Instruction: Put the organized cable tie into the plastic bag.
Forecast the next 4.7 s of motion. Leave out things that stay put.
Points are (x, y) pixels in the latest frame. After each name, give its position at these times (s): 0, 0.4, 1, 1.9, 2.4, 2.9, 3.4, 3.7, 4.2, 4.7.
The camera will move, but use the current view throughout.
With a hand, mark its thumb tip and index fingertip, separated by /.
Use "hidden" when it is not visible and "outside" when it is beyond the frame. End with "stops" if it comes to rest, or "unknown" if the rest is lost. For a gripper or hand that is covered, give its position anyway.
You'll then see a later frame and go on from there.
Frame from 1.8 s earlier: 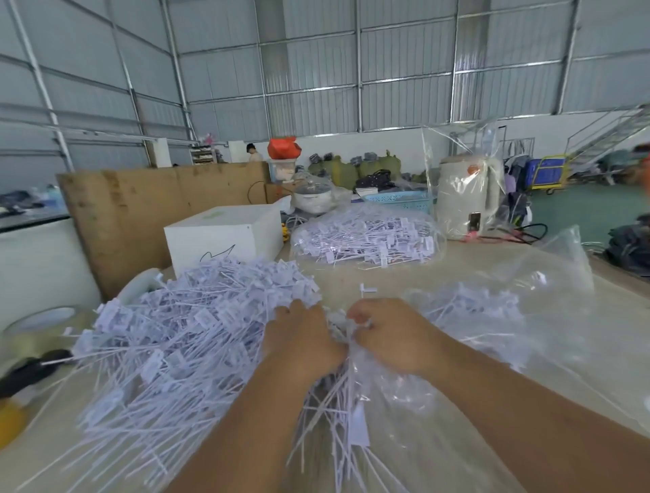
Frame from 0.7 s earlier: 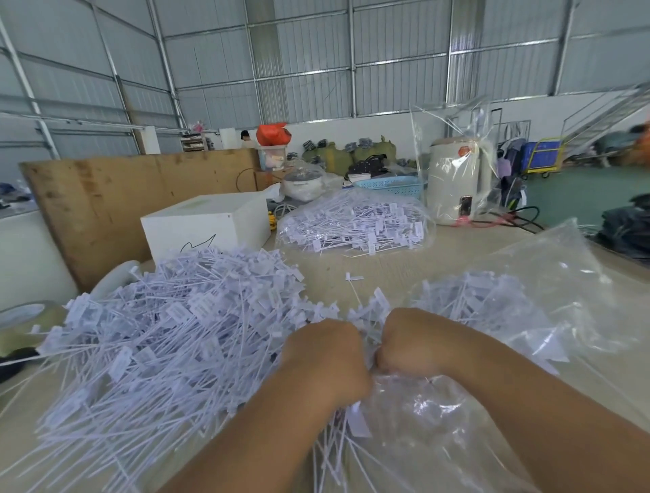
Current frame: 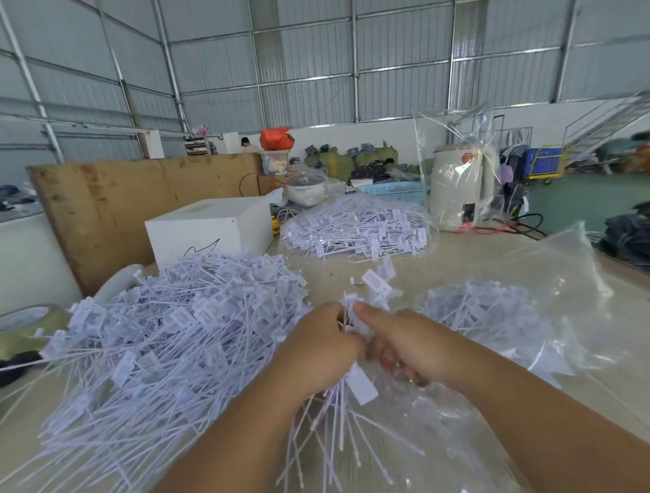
large bundle of white tagged cable ties: (351, 346) (368, 332) (392, 308) (400, 273) (398, 269) (359, 294) (338, 308) (364, 283) (411, 265) (388, 281)
left hand: (363, 339)/(366, 325) (387, 339)/(373, 311) (400, 336)/(400, 295) (374, 346)/(367, 359) (362, 301)/(371, 291) (409, 302)/(361, 217) (355, 244)/(352, 225) (339, 250)/(320, 202) (360, 369)/(358, 365) (377, 367)/(353, 378)
right hand: (354, 301)/(365, 362) (350, 313)/(345, 325) (375, 282)/(364, 286) (361, 293)/(376, 281) (360, 275)/(365, 281) (327, 311)/(302, 317) (302, 348)/(305, 353) (323, 288)/(326, 318) (378, 246)/(371, 276) (356, 285)/(357, 317)

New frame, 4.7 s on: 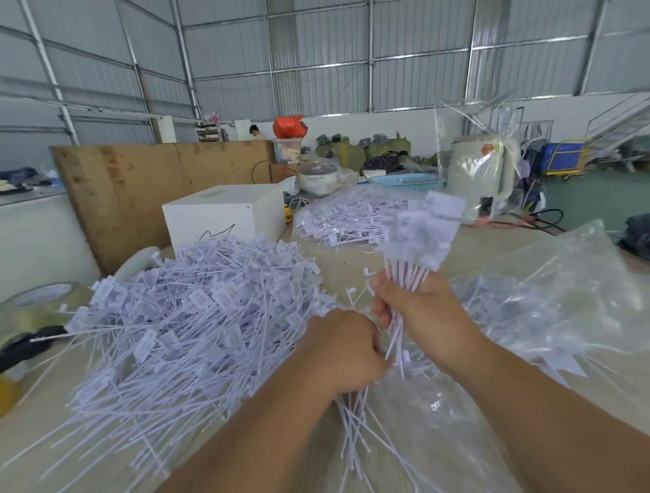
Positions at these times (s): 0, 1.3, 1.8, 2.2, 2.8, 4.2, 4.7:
large bundle of white tagged cable ties: (408, 269) (400, 317) (402, 310) (403, 300) (392, 291) (431, 262) (419, 245)
left hand: (392, 355)/(368, 364) (348, 319)/(351, 320) (337, 271)/(338, 257) (340, 274)/(340, 265) (375, 272)/(383, 259) (397, 335)/(405, 332) (424, 284)/(411, 248)
right hand: (375, 273)/(376, 304) (376, 328)/(383, 337) (374, 318)/(368, 329) (380, 329)/(380, 311) (355, 291)/(351, 280) (404, 234)/(401, 248) (382, 237)/(383, 251)

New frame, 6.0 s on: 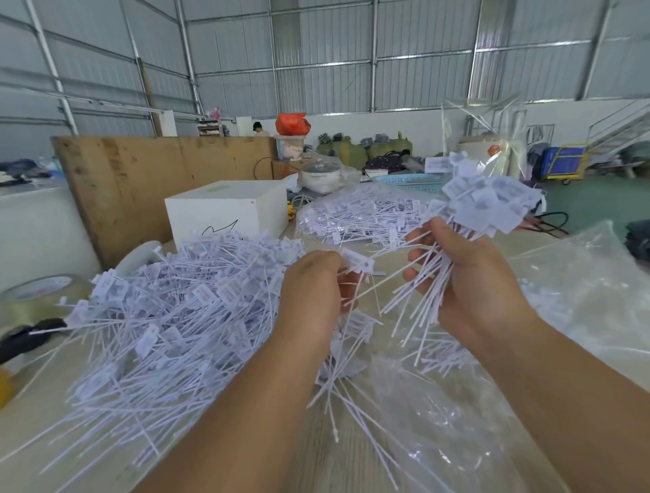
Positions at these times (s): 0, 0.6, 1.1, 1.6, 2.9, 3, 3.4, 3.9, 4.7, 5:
large bundle of white tagged cable ties: (452, 244) (422, 255) (417, 266) (435, 264) (423, 285) (428, 287) (425, 318) (416, 313) stops
left hand: (338, 264)/(351, 267) (329, 231)/(331, 240) (345, 263)/(329, 273) (343, 347)/(341, 340) (364, 296)/(345, 320) (372, 324)/(344, 336) (360, 323)/(343, 328) (371, 287)/(382, 291) (352, 269)/(357, 275) (347, 271)/(351, 271)
right hand: (432, 220)/(418, 231) (395, 245)/(384, 261) (377, 266)/(389, 274) (389, 258)/(403, 264) (386, 275)/(402, 292) (392, 270)/(403, 277) (388, 320)/(404, 323) (385, 324)/(370, 310) (386, 299)/(375, 315) (392, 328)/(373, 322)

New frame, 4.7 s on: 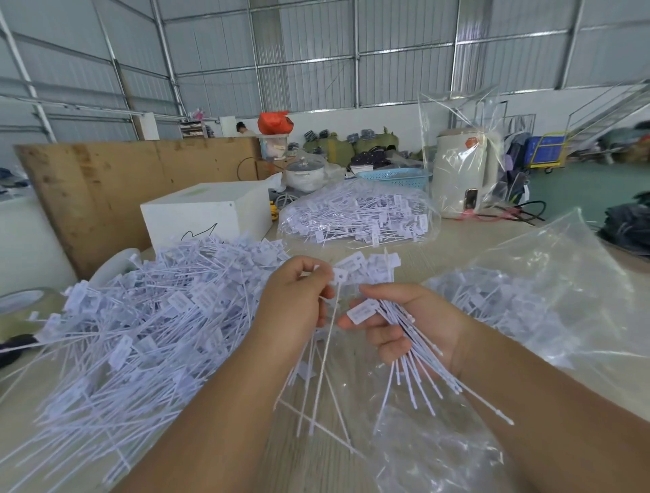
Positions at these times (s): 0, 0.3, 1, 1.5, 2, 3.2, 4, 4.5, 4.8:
large bundle of white tagged cable ties: (389, 310) (389, 314) (384, 310) (378, 295) (368, 275) (366, 291) (425, 231) (365, 298) (399, 245)
left hand: (326, 268)/(331, 275) (322, 271)/(325, 270) (352, 277)/(352, 277) (354, 262)/(344, 259) (326, 204)/(297, 164) (325, 225)/(346, 234) (398, 392)/(397, 351) (329, 342)/(343, 346) (366, 349)/(385, 341)
right hand: (359, 297)/(350, 314) (365, 326)/(348, 320) (337, 327)/(339, 307) (338, 322)/(339, 301) (323, 308)/(325, 303) (322, 320)/(322, 318) (368, 233)/(376, 268) (334, 329)/(331, 335) (359, 262)/(367, 295)

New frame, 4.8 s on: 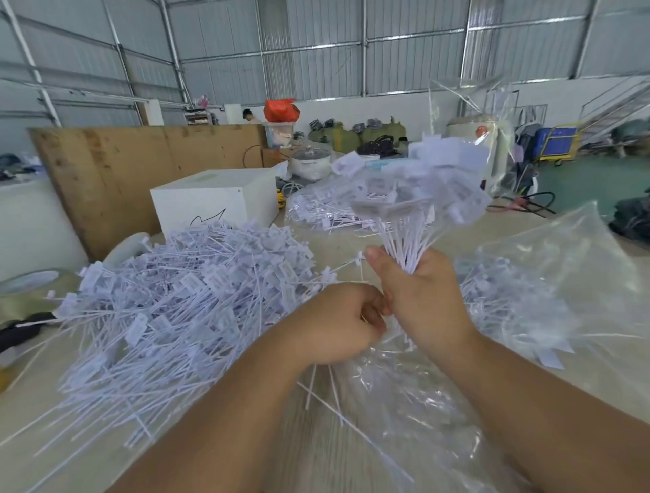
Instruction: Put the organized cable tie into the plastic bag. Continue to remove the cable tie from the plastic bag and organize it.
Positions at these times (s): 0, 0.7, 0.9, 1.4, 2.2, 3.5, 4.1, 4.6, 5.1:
large bundle of white tagged cable ties: (411, 229) (414, 201) (412, 244) (509, 297) (476, 315) hidden hidden hidden hidden
clear plastic bag holding cable ties: (503, 315) (528, 311) (503, 344) (513, 344) (485, 326) (495, 318) (473, 295) stops
left hand: (376, 330)/(394, 323) (481, 423)/(438, 372) (402, 331)/(400, 339) (360, 255)/(389, 262) (350, 227)/(378, 252) (385, 311)/(392, 334) (326, 266)/(329, 267) (329, 292)/(329, 303) (363, 307)/(337, 303)
right hand: (370, 245)/(379, 276) (378, 232)/(406, 249) (386, 276)/(429, 284) (486, 339)/(505, 354) (482, 339)/(479, 315) (373, 292)/(371, 310) (362, 309)/(371, 320) (333, 288)/(348, 306) (340, 303)/(346, 314)

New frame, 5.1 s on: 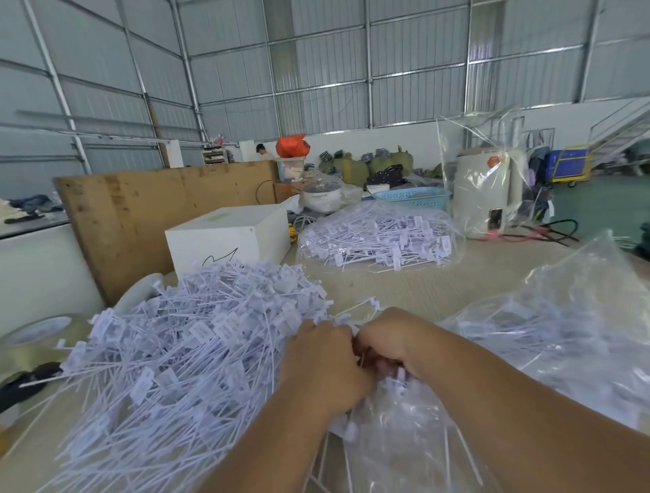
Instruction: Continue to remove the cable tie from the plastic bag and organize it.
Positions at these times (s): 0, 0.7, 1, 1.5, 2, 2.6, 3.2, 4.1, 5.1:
small bunch of white tagged cable ties: hidden (352, 330) (351, 327) (356, 324) (355, 333) (345, 289) (393, 282) (467, 295) (432, 287)
left hand: (383, 358)/(353, 351) (339, 343)/(341, 347) (351, 342)/(352, 330) (367, 344)/(356, 327) (338, 342)/(357, 315) (343, 320)/(355, 266) (410, 328)/(361, 254) (422, 329)/(423, 346) (408, 340)/(392, 366)
right hand: (357, 351)/(364, 363) (342, 323)/(347, 339) (335, 312)/(341, 337) (330, 315)/(342, 343) (339, 310)/(345, 337) (328, 314)/(308, 315) (370, 291)/(360, 293) (409, 308)/(413, 314) (450, 280)/(444, 302)

